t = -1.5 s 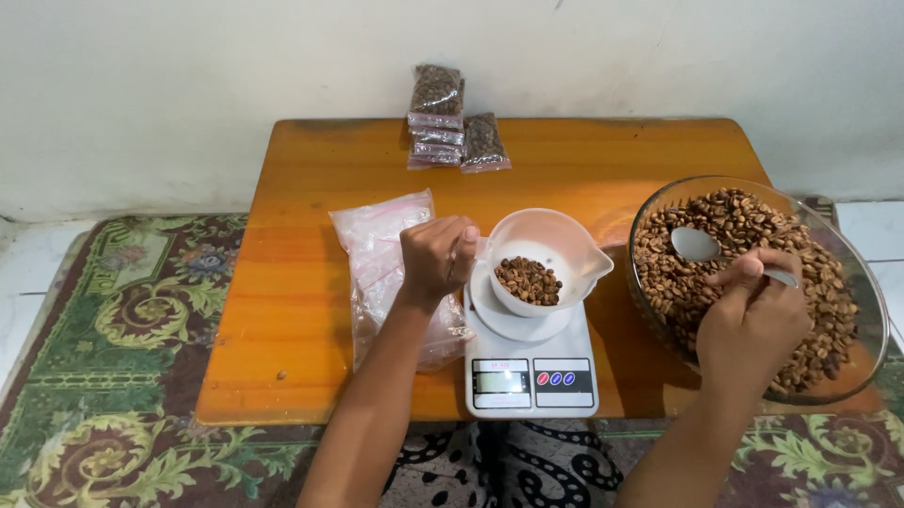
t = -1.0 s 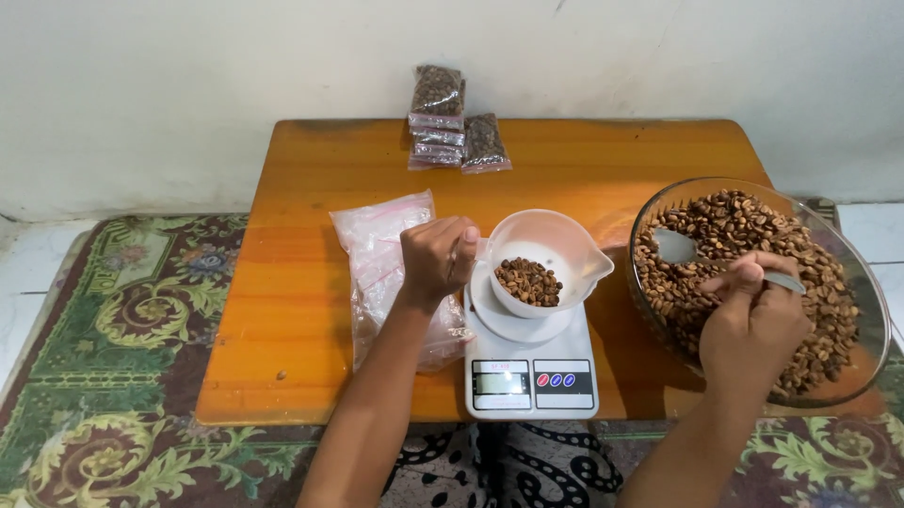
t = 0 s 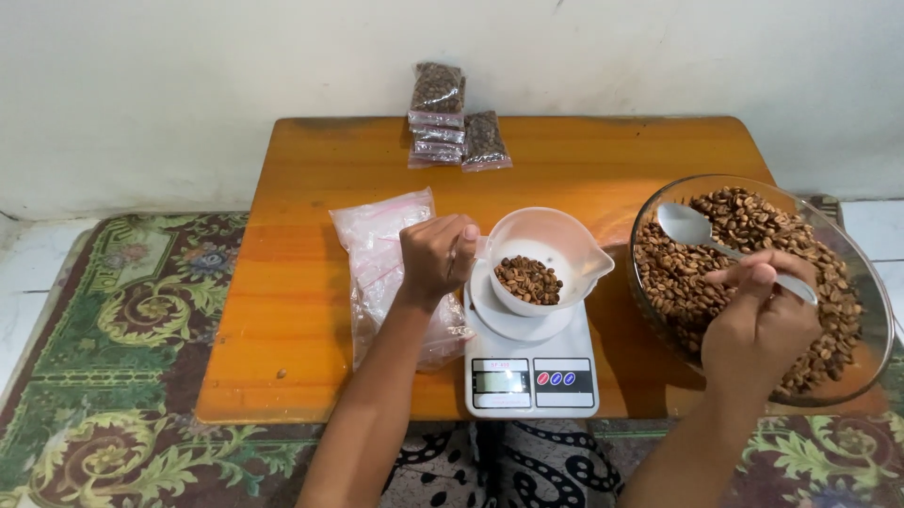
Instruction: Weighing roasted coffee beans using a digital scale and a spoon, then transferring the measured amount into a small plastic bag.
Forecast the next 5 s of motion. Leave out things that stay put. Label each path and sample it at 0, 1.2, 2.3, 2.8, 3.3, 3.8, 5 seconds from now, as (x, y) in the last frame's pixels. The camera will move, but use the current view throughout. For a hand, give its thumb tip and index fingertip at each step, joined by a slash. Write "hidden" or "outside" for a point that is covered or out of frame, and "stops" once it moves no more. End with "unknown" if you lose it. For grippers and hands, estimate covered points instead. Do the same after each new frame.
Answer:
metal spoon: (732, 253) (715, 260) (734, 258) (721, 259) (719, 262) (748, 265) (722, 263)
right hand: (768, 256)/(750, 259) (740, 253)/(724, 266) (776, 263)/(749, 273) (748, 252)/(731, 256) (757, 254)/(738, 268) (814, 270)/(778, 272) (757, 253)/(738, 266)

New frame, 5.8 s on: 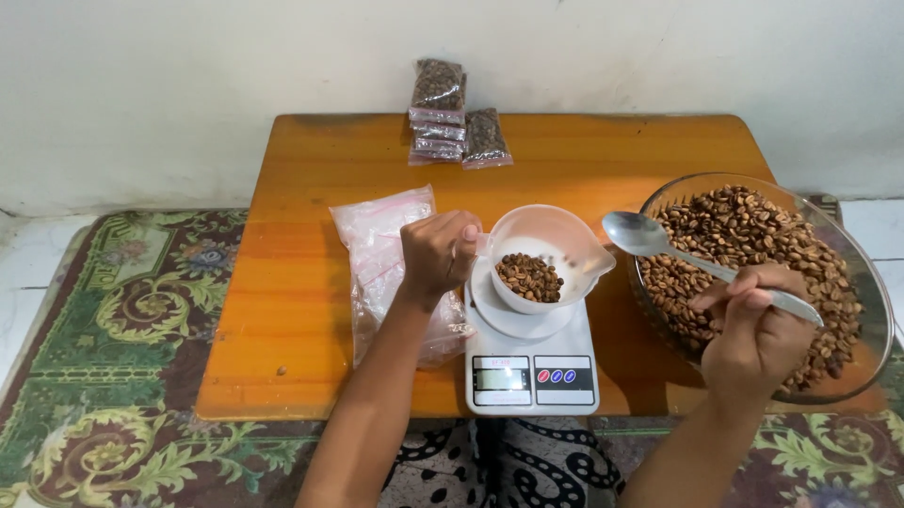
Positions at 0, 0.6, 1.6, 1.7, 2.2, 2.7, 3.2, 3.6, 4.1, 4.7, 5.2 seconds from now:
metal spoon: (701, 264) (711, 260) (673, 264) stops
small clear zip bag: hidden hidden hidden hidden (409, 326) (400, 328) (404, 335) (463, 232) (473, 164) (496, 186) (510, 191)
left hand: (470, 225)/(478, 239) (432, 224)/(448, 199) (411, 357)/(399, 318) (406, 362)/(392, 320) (385, 348)/(385, 340) (399, 355)/(396, 322) (395, 350)/(388, 339) (389, 286)/(382, 277) (481, 181)/(483, 175) (498, 198)/(500, 187) (504, 197)/(502, 183)
right hand: (759, 285)/(737, 285) (721, 248)/(716, 261) (744, 310)/(735, 305) (665, 341)/(656, 334) (445, 359)/(433, 326) (416, 349)/(419, 336) (431, 330)/(420, 325) (493, 209)/(488, 205) (513, 185)/(511, 173) (524, 191)/(516, 176) (512, 209)/(521, 191)

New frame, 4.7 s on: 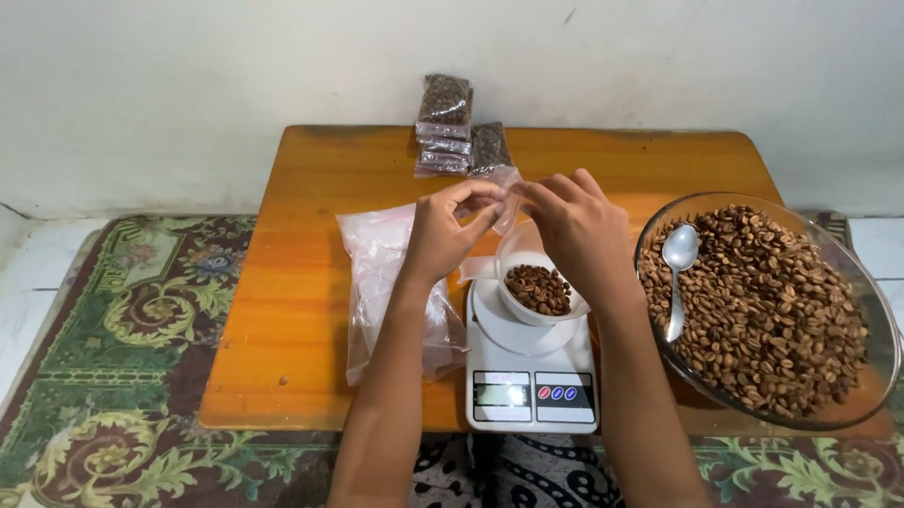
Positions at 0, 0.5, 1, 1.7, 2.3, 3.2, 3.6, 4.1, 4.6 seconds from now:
translucent plastic measuring cup: (544, 274) (544, 274) (544, 274) (544, 274) (544, 274) (486, 231) (466, 185) (481, 180) (486, 190)
small clear zip bag: (500, 198) (514, 203) (501, 191) (507, 194) (537, 183) (578, 187) (531, 228) (522, 250) (519, 245)
left hand: (502, 210)/(504, 199) (507, 209)/(506, 195) (500, 208)/(497, 193) (486, 193)/(472, 174) (498, 204)/(491, 197) (418, 195)/(428, 188) (405, 135)/(420, 130) (489, 108)/(488, 122) (514, 120)/(509, 129)
right hand: (528, 203)/(520, 188) (515, 221)/(525, 203) (505, 219)/(502, 207) (525, 210)/(535, 211) (564, 182)/(576, 191) (616, 180)/(600, 186) (548, 219)/(549, 214) (533, 234)/(537, 226) (533, 233)/(536, 226)

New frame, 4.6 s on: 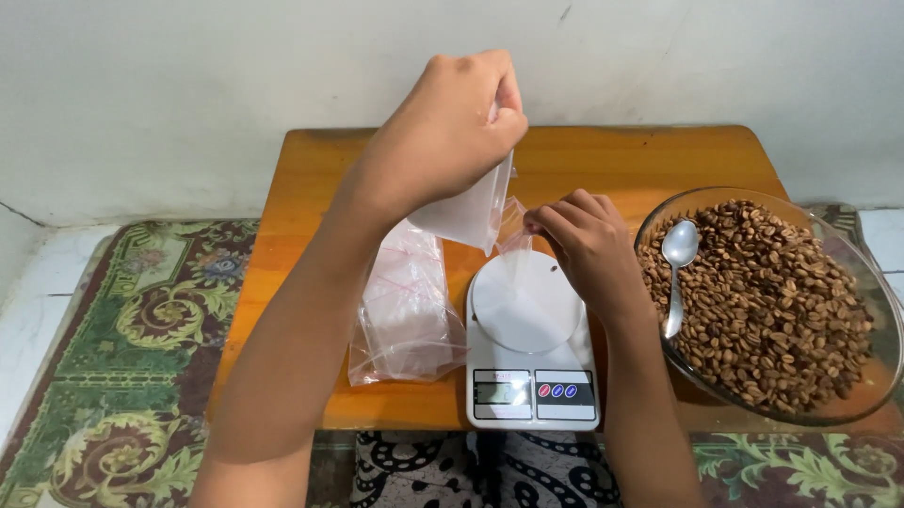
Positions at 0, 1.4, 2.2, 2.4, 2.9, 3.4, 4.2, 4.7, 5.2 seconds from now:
translucent plastic measuring cup: (463, 188) (473, 194) (477, 169) (475, 159) (476, 168) (463, 250) (532, 279) stops
small clear zip bag: (514, 243) (511, 250) (510, 256) (510, 265) (509, 258) (576, 182) (554, 229) (543, 239) (534, 244)
left hand: (502, 118)/(498, 127) (524, 127)/(529, 134) (568, 144)/(567, 140) (573, 145)/(576, 138) (556, 157)/(557, 151) (390, 199)/(405, 190) (486, 236)/(486, 224) (529, 231)/(523, 227) (542, 232)/(532, 206)
right hand: (528, 230)/(531, 223) (526, 231)/(529, 225) (532, 229)/(533, 215) (540, 229)/(537, 223) (535, 231)/(532, 216) (626, 175)/(616, 182) (602, 191)/(591, 195) (607, 213)/(557, 195) (539, 228)/(536, 214)

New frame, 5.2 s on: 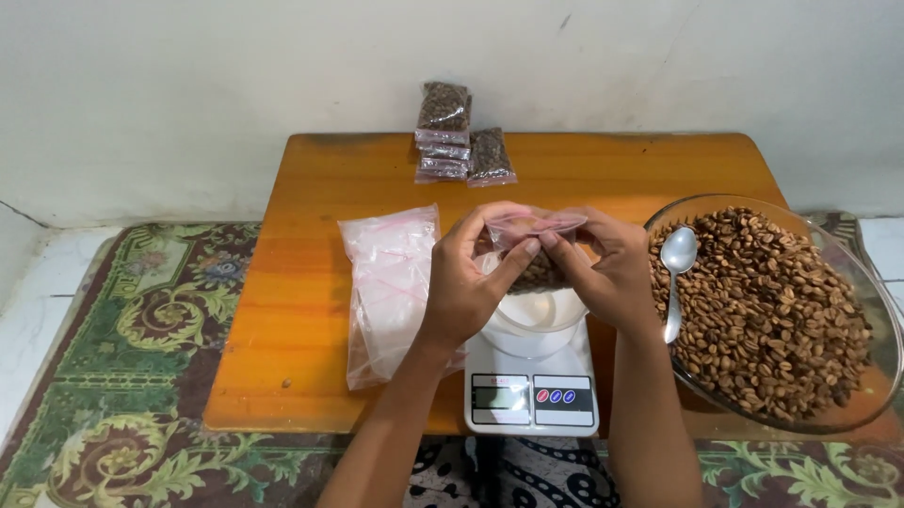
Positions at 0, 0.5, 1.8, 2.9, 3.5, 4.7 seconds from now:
left hand: (545, 241)/(535, 214) (511, 226)/(527, 223) (526, 230)/(528, 229) (527, 234)/(524, 236) (536, 231)/(536, 233) (527, 221)/(528, 215)
right hand: (542, 236)/(539, 222) (574, 214)/(556, 213) (576, 215)/(578, 214) (567, 211)/(570, 213) (557, 216)/(563, 221) (530, 254)/(536, 202)

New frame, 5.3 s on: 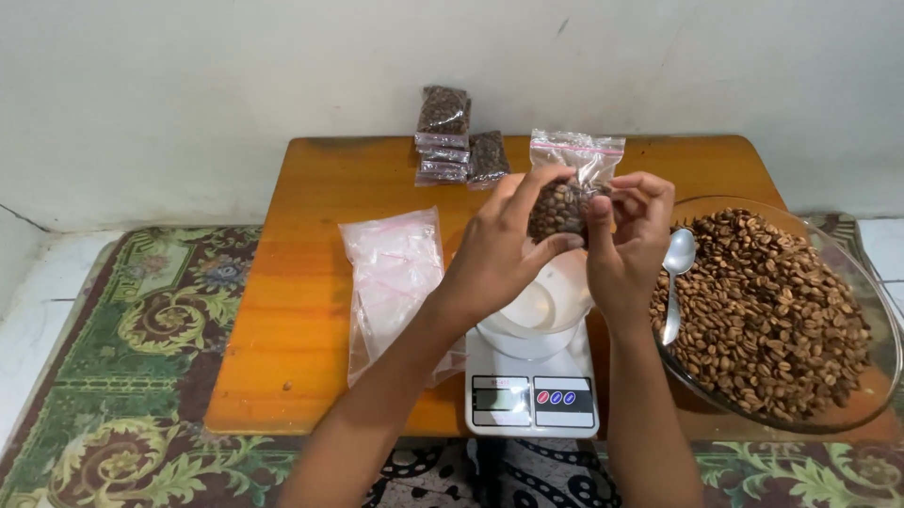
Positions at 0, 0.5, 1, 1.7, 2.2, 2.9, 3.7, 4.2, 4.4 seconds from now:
metal spoon: (672, 282) (672, 282) (672, 282) (672, 282) (672, 282) (664, 283) (704, 284) (712, 308) (720, 306)
small clear zip bag: (569, 190) (505, 133) (495, 145) (487, 156) stops
left hand: (579, 241)/(571, 170) (513, 150)/(506, 122) (495, 154)/(494, 145) (478, 183)/(502, 194) (458, 252)/(477, 275) (477, 274)/(476, 280) (482, 280)/(472, 286) stops
right hand: (596, 198)/(617, 184) (630, 190)/(632, 164) (628, 195)/(630, 163) (622, 219)/(613, 188) (664, 362)/(706, 331) (653, 334)/(662, 307) (719, 296)/(732, 290) (766, 327)/(745, 322) (762, 340)/(740, 332)

